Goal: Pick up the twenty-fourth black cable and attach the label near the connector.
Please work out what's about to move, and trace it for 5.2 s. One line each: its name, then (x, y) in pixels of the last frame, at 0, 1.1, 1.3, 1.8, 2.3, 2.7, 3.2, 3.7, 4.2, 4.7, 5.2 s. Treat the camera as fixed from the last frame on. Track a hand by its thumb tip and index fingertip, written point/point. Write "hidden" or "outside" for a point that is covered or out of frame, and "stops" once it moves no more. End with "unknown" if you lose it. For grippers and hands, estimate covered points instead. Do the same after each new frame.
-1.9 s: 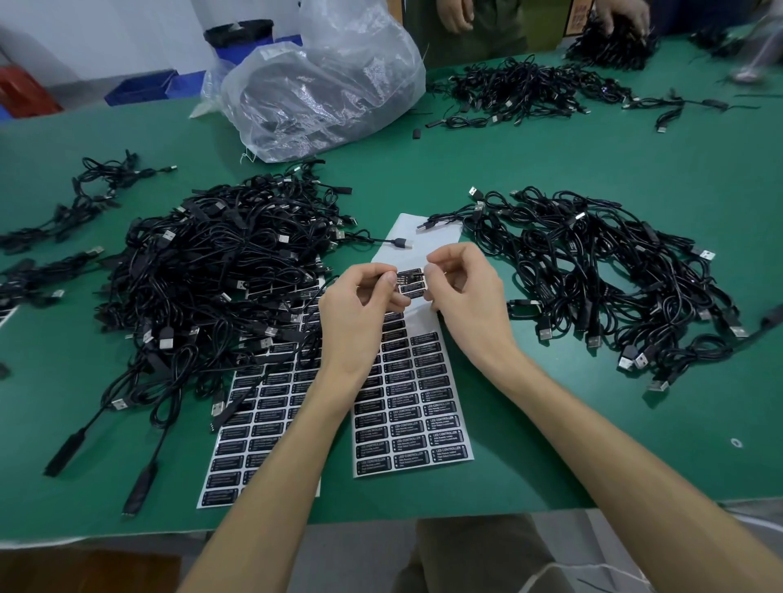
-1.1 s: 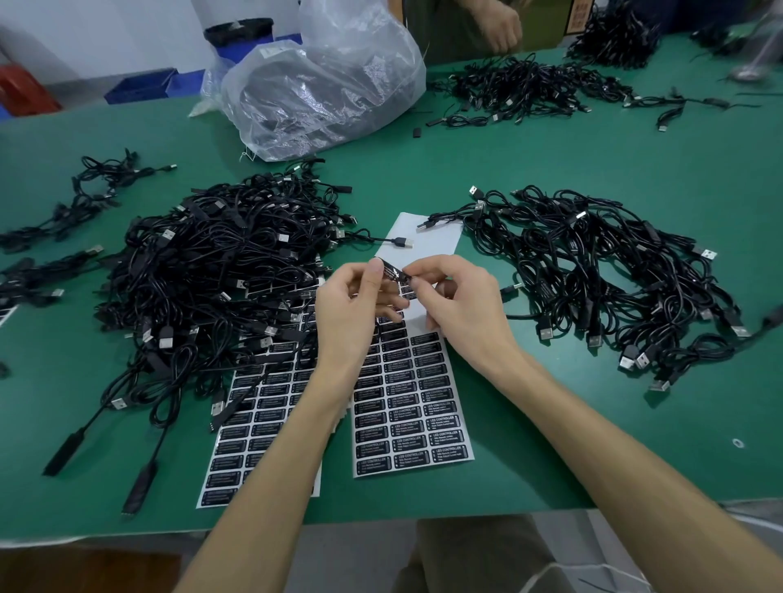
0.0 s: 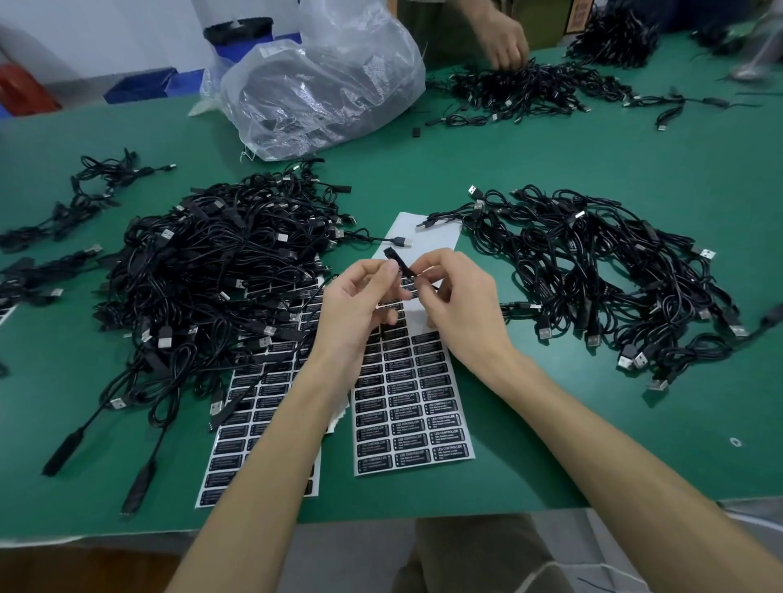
small black label: (398, 260) (410, 257) (428, 243) (412, 254) (398, 258) (401, 258) (399, 257) (399, 258) (404, 261) (405, 270) (403, 263)
left hand: (397, 267)/(400, 271) (406, 277)/(413, 273) (402, 269)/(409, 258) (390, 244)/(404, 246) (384, 247)/(402, 246) (390, 246)/(402, 241) (389, 250)/(403, 245) (391, 252)/(405, 245) (403, 250)/(409, 246) (401, 258)/(403, 251) (395, 261)/(401, 252)
right hand: (424, 279)/(414, 272) (425, 264)/(426, 269) (439, 254)/(440, 261) (427, 264)/(424, 272) (408, 261)/(412, 275) (409, 263)/(414, 277) (408, 261)/(411, 277) (409, 261)/(412, 277) (412, 266)/(413, 276) stops

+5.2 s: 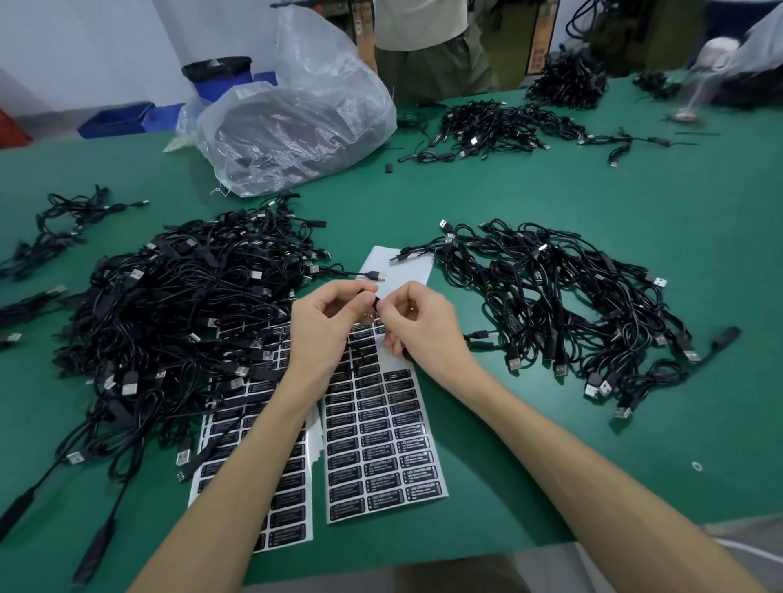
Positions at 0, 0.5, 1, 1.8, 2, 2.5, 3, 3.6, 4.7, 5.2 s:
black USB cable: (377, 303) (377, 304) (377, 304) (379, 306) (376, 304) (378, 306) (385, 298) (388, 297) (392, 299) (396, 300)
left hand: (368, 298)/(373, 288) (370, 300)/(373, 293) (367, 302)/(372, 294) (369, 304)/(374, 297) (365, 303)/(372, 295) (373, 302)/(373, 295) (365, 296)/(375, 293) (387, 302)/(384, 292) (369, 303)/(380, 297) (374, 296)/(385, 289)
right hand: (382, 304)/(386, 314) (382, 305)/(387, 313) (382, 301)/(384, 311) (383, 308)/(392, 316) (382, 303)/(394, 310) (383, 300)/(381, 309) (401, 292)/(392, 291) (400, 301)/(393, 293) (398, 301)/(394, 295) (404, 303)/(398, 294)

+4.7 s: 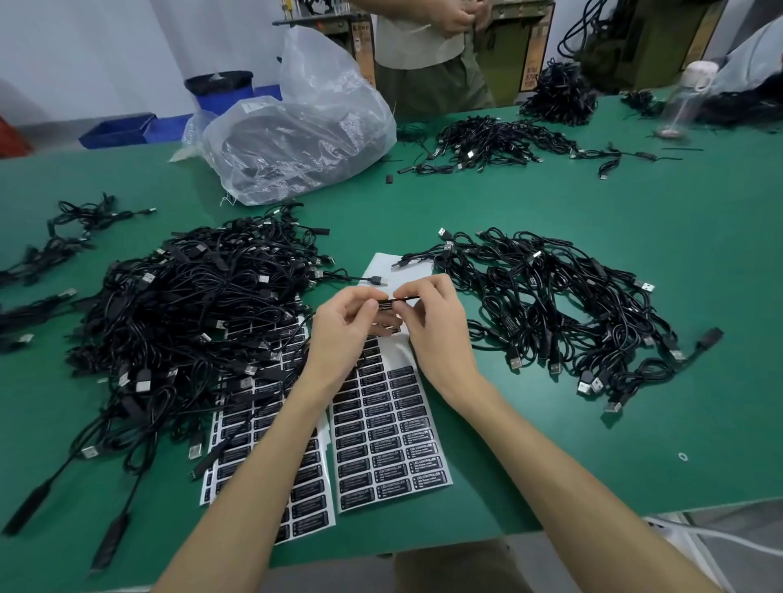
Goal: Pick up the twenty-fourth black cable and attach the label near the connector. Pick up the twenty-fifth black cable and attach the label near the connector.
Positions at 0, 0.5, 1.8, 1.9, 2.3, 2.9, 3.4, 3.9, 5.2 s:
black USB cable: (335, 276) (335, 276) (349, 278) (345, 278) (329, 269) (374, 239) (421, 289) (413, 300) (417, 296)
left hand: (372, 306)/(383, 300) (377, 298)/(387, 292) (333, 287)/(346, 254) (330, 286)/(341, 267) (316, 269)/(330, 265) (362, 214)/(373, 213) (384, 303)/(395, 301) (379, 319)/(377, 320) (384, 319)/(388, 306)
right hand: (400, 304)/(396, 298) (405, 306)/(400, 297) (395, 313)/(390, 303) (399, 312)/(392, 303) (399, 309)/(392, 301) (388, 299)/(390, 281) (432, 281)/(427, 290) (427, 276)/(429, 308) (414, 293)/(407, 302)

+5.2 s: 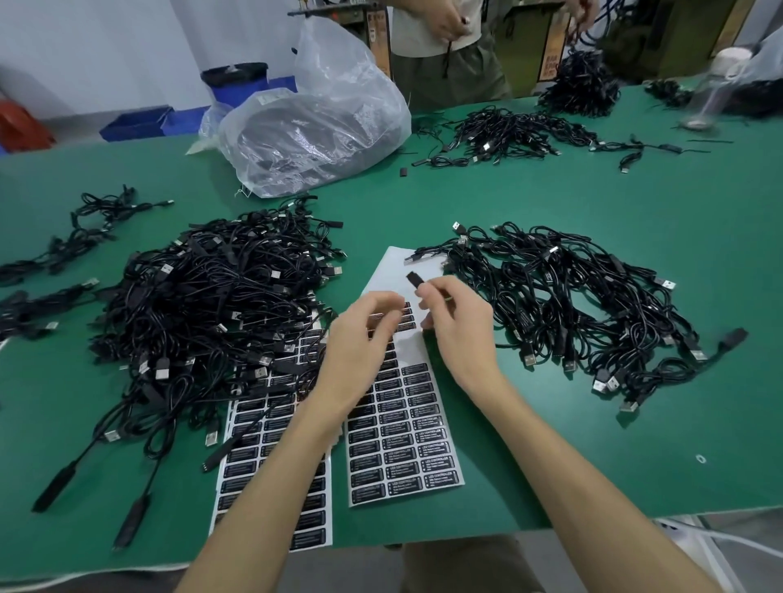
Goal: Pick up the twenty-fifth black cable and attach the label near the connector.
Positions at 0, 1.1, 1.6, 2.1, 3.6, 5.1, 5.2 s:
black USB cable: (431, 291) (425, 295) (421, 304) (422, 303) (422, 305) (399, 314) (399, 315)
small black label: hidden hidden hidden (385, 321) (393, 315) (392, 295) (394, 295)
left hand: (397, 313)/(402, 300) (405, 322)/(397, 312) (396, 310)/(399, 314) (399, 315)/(398, 316) (377, 301)/(382, 309) (379, 305)/(386, 295) (378, 301)/(386, 293)
right hand: (427, 287)/(420, 296) (417, 292)/(415, 295) (405, 311)/(408, 298) (409, 310)/(409, 297) (409, 310)/(410, 301) (404, 306)/(401, 312) (404, 306)/(401, 313)

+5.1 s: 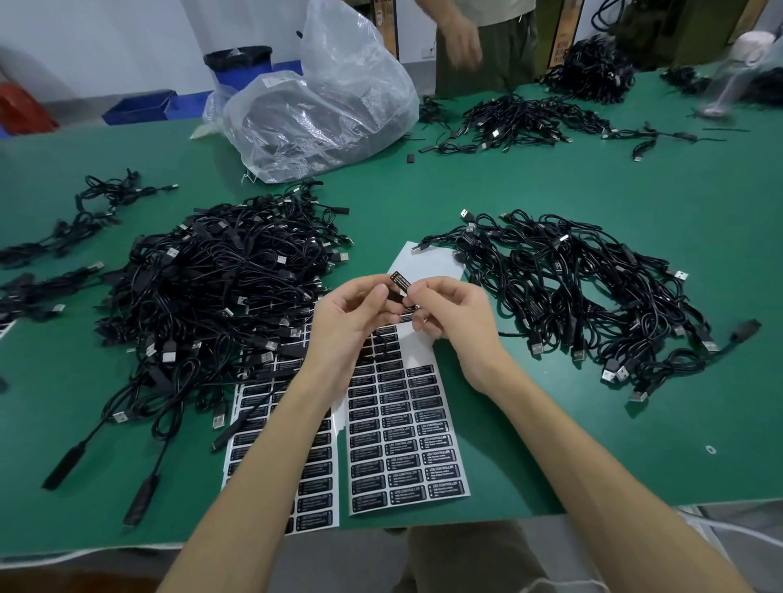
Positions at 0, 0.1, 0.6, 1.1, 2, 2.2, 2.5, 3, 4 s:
black USB cable: (406, 301) (406, 301) (409, 305) (409, 309) (420, 311) (418, 307) (421, 311) (414, 300) (413, 301)
small black label: (400, 281) (401, 281) (401, 279) (394, 280) (411, 293) (411, 288) (416, 279) (412, 286) (407, 292)
left hand: (386, 291)/(393, 282) (385, 287)/(393, 279) (395, 294)/(398, 291) (396, 295)/(397, 294) (401, 302)/(405, 301) (397, 304)/(399, 293) (391, 297)/(391, 292) (404, 302)/(396, 291) (405, 303)/(395, 291)
right hand: (411, 292)/(409, 298) (411, 292)/(409, 299) (411, 291)/(413, 297) (406, 293)/(404, 291) (421, 288)/(419, 287) (422, 286)/(423, 283) (425, 283)/(429, 280) (420, 288)/(426, 287) (417, 290)/(411, 294)

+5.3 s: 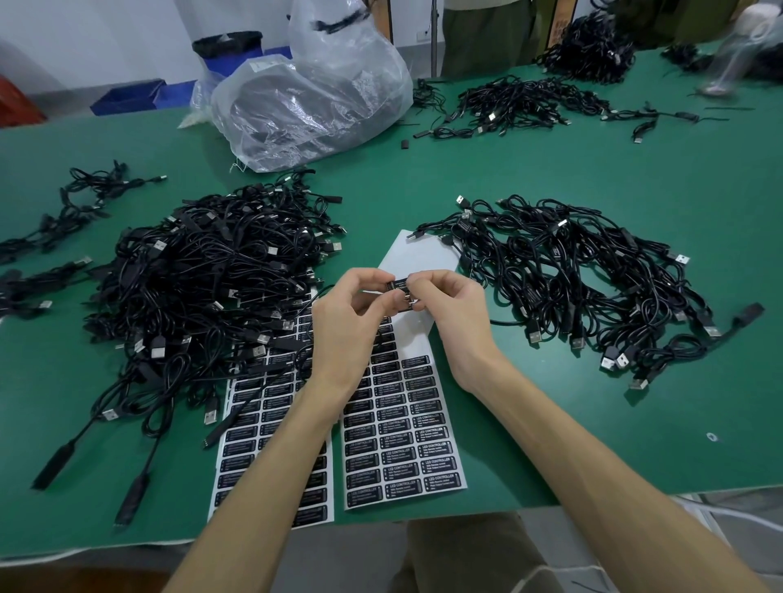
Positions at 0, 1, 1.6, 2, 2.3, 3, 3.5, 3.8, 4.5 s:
small black label: (399, 285) (396, 285) (402, 285) (401, 291) (402, 292) (403, 295) (394, 299) (388, 301) (402, 300)
left hand: (400, 292)/(391, 280) (399, 293)/(396, 280) (398, 291)/(398, 284) (389, 295)/(396, 288) (388, 293)/(397, 290) (399, 303)/(399, 296) (395, 296)/(395, 300) (406, 301)/(403, 296) (393, 299)/(404, 295)
right hand: (410, 285)/(408, 287) (410, 289)/(409, 290) (411, 291)/(412, 290) (405, 298)/(410, 292) (405, 288)/(413, 289) (414, 285)/(419, 280) (409, 296)/(412, 283) (421, 293)/(416, 284) (413, 291)/(421, 277)

